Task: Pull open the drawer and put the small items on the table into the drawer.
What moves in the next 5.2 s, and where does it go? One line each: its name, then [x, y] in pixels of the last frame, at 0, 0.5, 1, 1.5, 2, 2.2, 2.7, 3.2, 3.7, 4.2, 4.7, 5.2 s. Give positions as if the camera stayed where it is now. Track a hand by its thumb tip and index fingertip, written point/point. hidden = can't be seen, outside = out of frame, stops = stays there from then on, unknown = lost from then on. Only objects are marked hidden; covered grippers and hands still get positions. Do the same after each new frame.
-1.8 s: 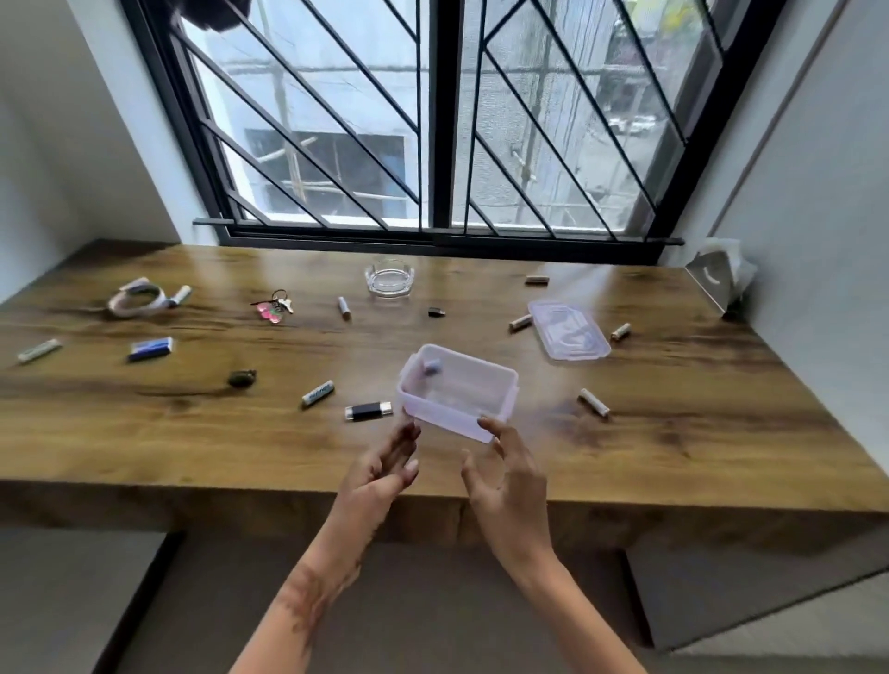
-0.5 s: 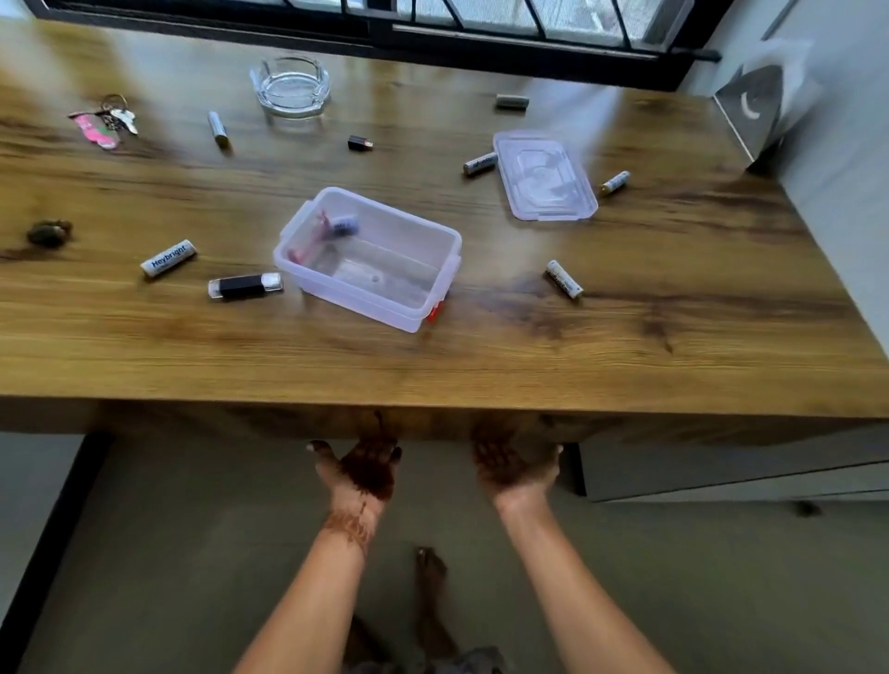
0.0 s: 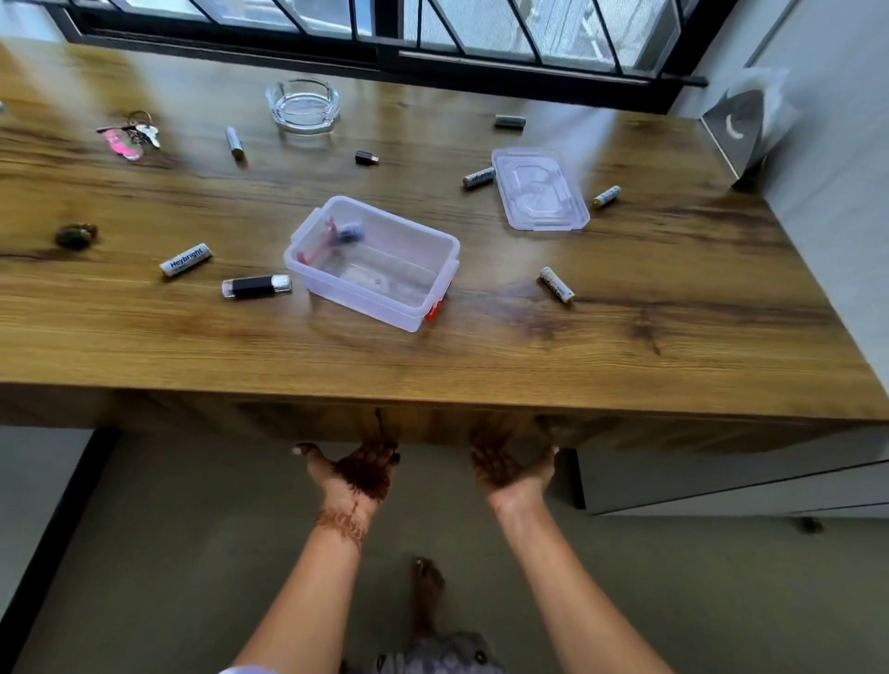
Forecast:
wooden drawer: [535, 428] [534, 455] [535, 443] [532, 462] [535, 505] [537, 521] [538, 512] [572, 502] stops
black USB flash drive: [256, 286] [256, 286] [256, 286] [256, 286] [256, 286] [256, 286] [256, 286] [256, 286] [256, 286] [240, 285] [246, 283] [330, 452]
left hand: [307, 429]/[383, 432] [299, 474]/[361, 484] [339, 477]/[322, 424] [323, 553]/[313, 491] [302, 673]/[294, 595] outside/[288, 641] outside/[270, 664] [241, 515]/[211, 441] [156, 286]/[126, 227] [130, 256]/[122, 222] [137, 255]/[120, 222] [161, 353]/[142, 309]
right hand: [545, 435]/[495, 424] [509, 486]/[481, 486] [437, 490]/[472, 445] [440, 545]/[476, 496] [441, 656]/[478, 598] outside/[477, 642] outside/[481, 665] [333, 536]/[376, 455] [222, 294]/[229, 236] [246, 293]/[240, 298] [256, 321]/[225, 275] [301, 460]/[314, 440]

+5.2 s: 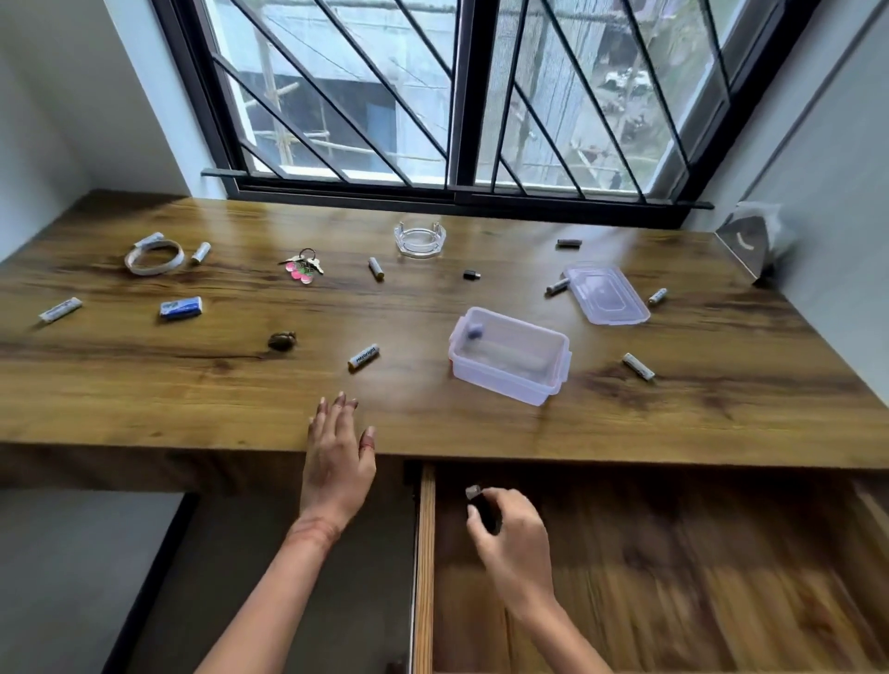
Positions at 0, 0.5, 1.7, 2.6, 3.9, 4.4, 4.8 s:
wooden drawer: [667, 584] [667, 584] [667, 584] [667, 584] [667, 584] [667, 584] [672, 614]
black USB flash drive: [482, 506] hidden [467, 570] stops
small black USB adapter: [472, 275] [472, 275] [472, 275] [478, 285] [496, 571] [504, 596] [504, 596]
left hand: [368, 426]/[349, 394] [365, 443]/[344, 404] [427, 393]/[415, 354] [432, 392]/[415, 358] [444, 579]/[431, 522] [500, 665]/[465, 596] outside/[457, 589]
right hand: [470, 511]/[477, 494] [463, 518]/[465, 518] [480, 314]/[480, 324] [490, 279]/[480, 278] [487, 568]/[496, 561] outside/[577, 644] outside/[586, 612]

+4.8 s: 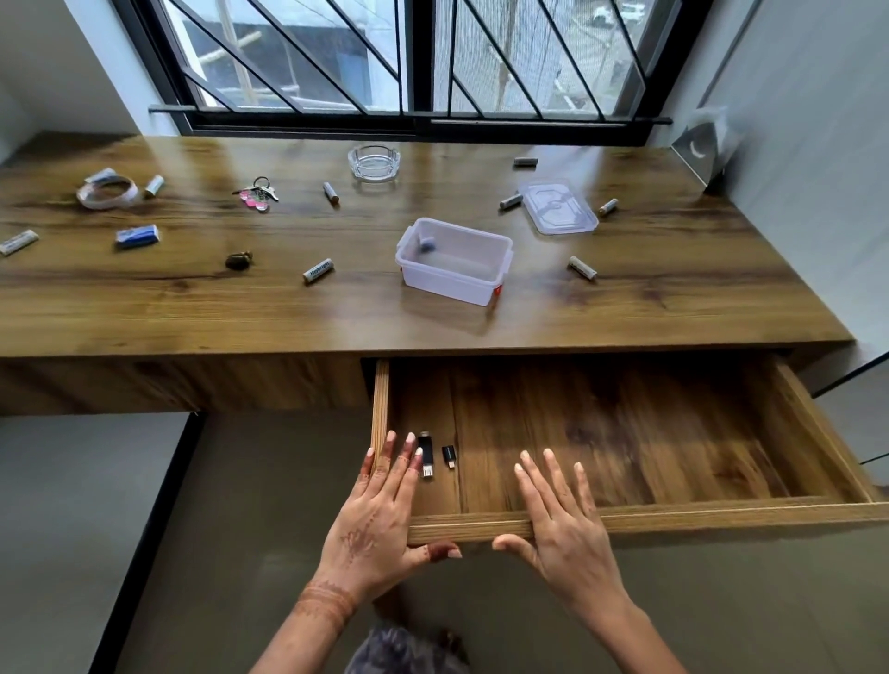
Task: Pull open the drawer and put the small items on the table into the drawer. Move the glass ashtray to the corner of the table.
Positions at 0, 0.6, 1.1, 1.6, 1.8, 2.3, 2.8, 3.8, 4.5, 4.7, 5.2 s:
wooden drawer: [625, 500] [596, 426] [578, 371] stops
glass ashtray: [374, 163] [374, 163] [374, 163] [374, 163] [374, 163] [374, 163] [375, 158] [568, 125] [667, 155] [663, 165] [662, 163]
left hand: [458, 540]/[409, 461] [451, 422]/[396, 359] [383, 391]/[397, 343] [414, 401]/[401, 345] [429, 339]/[396, 329] [386, 193]/[352, 167] [358, 147]/[349, 147] [548, 121]/[551, 103] [661, 152]/[664, 149] [660, 156]/[657, 151] [660, 158]/[657, 155]
right hand: [494, 527]/[523, 472] [483, 416]/[515, 358] [509, 361]/[503, 328] [504, 361]/[501, 332] [483, 344]/[503, 311] [429, 180]/[442, 158] [381, 175]/[393, 157] [565, 149]/[585, 109] [654, 147]/[681, 144] [645, 165]/[685, 155] [647, 170]/[684, 148]

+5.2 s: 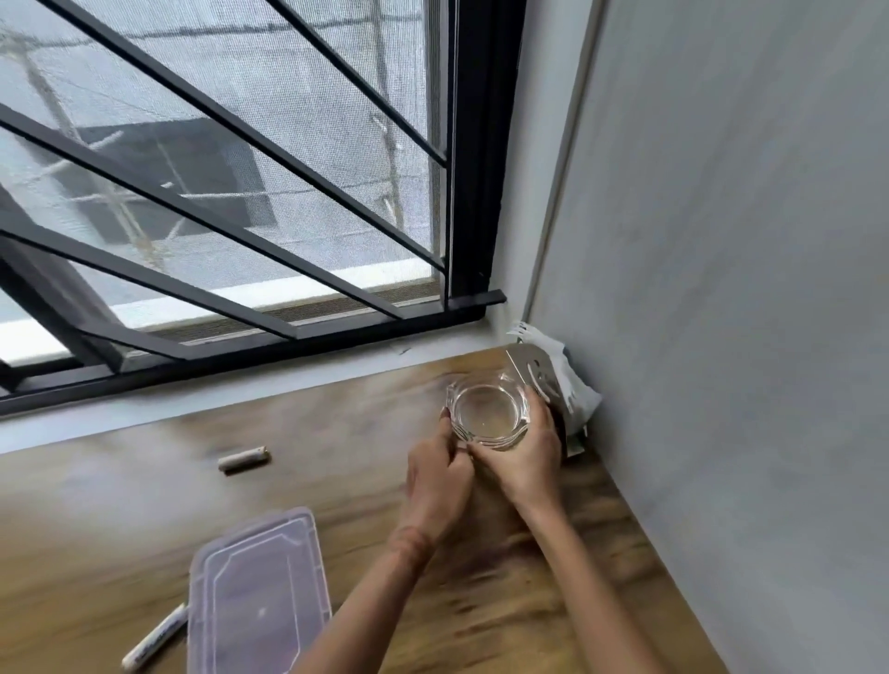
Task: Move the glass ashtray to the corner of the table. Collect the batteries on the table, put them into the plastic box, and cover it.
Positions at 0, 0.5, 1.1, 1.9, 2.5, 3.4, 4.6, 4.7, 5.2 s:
left hand: [463, 450]/[469, 415] [422, 469]/[404, 406] outside unknown
right hand: [458, 445]/[515, 383] [425, 463]/[480, 387] outside/[164, 636] unknown

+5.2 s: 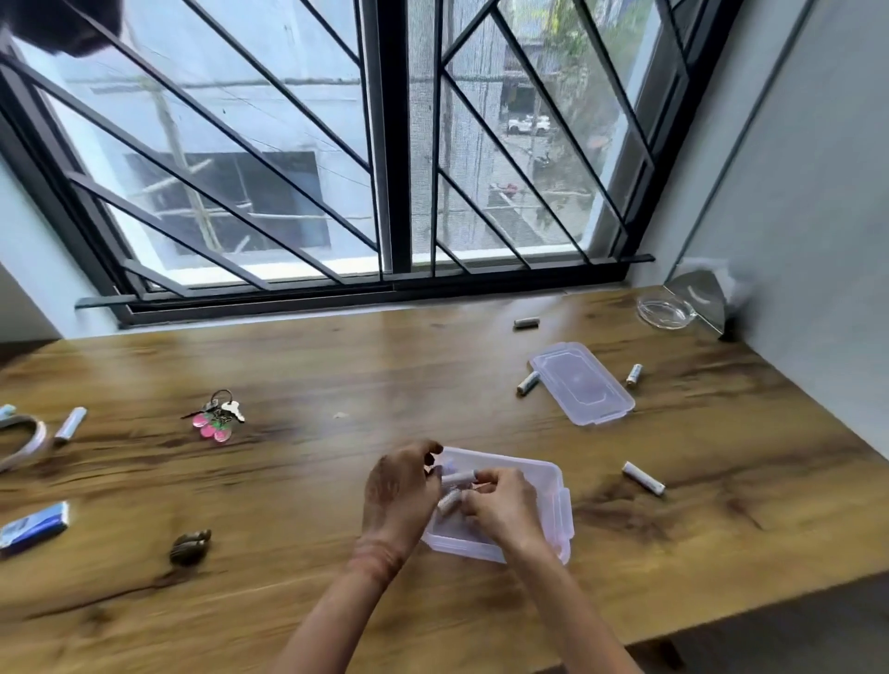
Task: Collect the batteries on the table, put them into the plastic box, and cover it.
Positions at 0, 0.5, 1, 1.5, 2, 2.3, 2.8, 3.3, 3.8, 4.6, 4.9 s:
white AA battery: [456, 478] [450, 490] [446, 509] stops
white AA battery: [643, 478] [643, 478] [643, 478] hidden hidden hidden hidden hidden [493, 480] [473, 506] [473, 506]
white AA battery: [633, 374] [633, 374] [633, 374] [633, 374] [633, 374] [606, 369] [559, 359] [533, 404] [498, 466] [484, 496] [484, 496]
white AA battery: [528, 382] [528, 382] [528, 382] [528, 382] [528, 382] [528, 382] [528, 382] [514, 386] [511, 468] [527, 486] [527, 486]
left hand: [439, 457]/[441, 438] [438, 462]/[432, 446] [436, 463]/[431, 447] [438, 464]/[430, 451] [439, 463]/[430, 453] [442, 466]/[428, 456] [442, 466]/[427, 456] [442, 463]/[427, 454] [442, 462]/[426, 452] [419, 460]/[420, 453] [435, 463]/[424, 441]
right hand: [460, 496]/[456, 497] [466, 473]/[462, 495] [486, 457]/[474, 459] [636, 473]/[622, 471] [648, 380]/[636, 371] [639, 380]/[636, 381] [582, 364]/[568, 349] [533, 380]/[518, 389] [484, 475]/[491, 471] [499, 443]/[495, 436] [522, 396]/[521, 398]

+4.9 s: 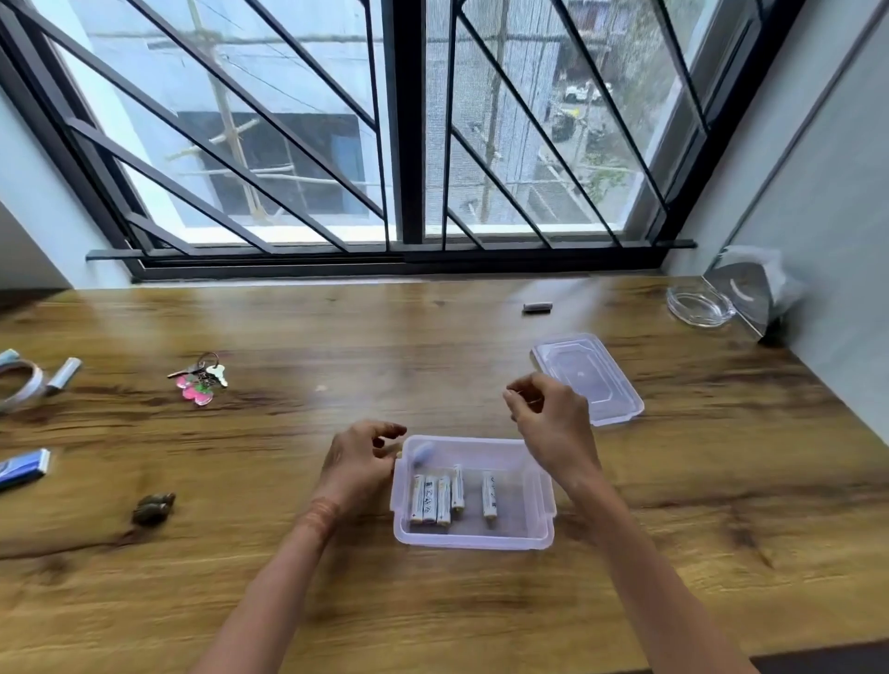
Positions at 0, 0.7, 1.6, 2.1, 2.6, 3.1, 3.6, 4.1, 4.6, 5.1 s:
white AA battery: [536, 307] [528, 308] [493, 491] [484, 508] [484, 508] hidden hidden hidden hidden hidden
white AA battery: [421, 453] [394, 425] [471, 491] [469, 509] [469, 509] hidden hidden hidden hidden hidden
white AA battery: hidden hidden hidden hidden outside outside outside outside [14, 340] [40, 325]
white AA battery: [62, 374] [62, 374] [62, 374] [62, 374] [62, 374] [62, 374] [53, 379] [77, 377] [77, 376] [108, 364]
white AA battery: outside outside outside outside outside outside outside outside [22, 355] [51, 347]
left hand: [409, 450]/[402, 426] [424, 436]/[411, 431] [475, 468]/[466, 491] [464, 469]/[467, 476] [209, 418]/[225, 418] outside outside outside [5, 340]/[2, 334] [51, 328]/[53, 333]
right hand: [507, 389]/[507, 391] [543, 314]/[532, 312] [479, 488]/[495, 484] [496, 465]/[498, 452] [269, 424]/[280, 421] [23, 414]/[44, 389] [45, 368]/[56, 377] [61, 376]/[53, 375] [68, 372]/[57, 371] [109, 356]/[88, 351]

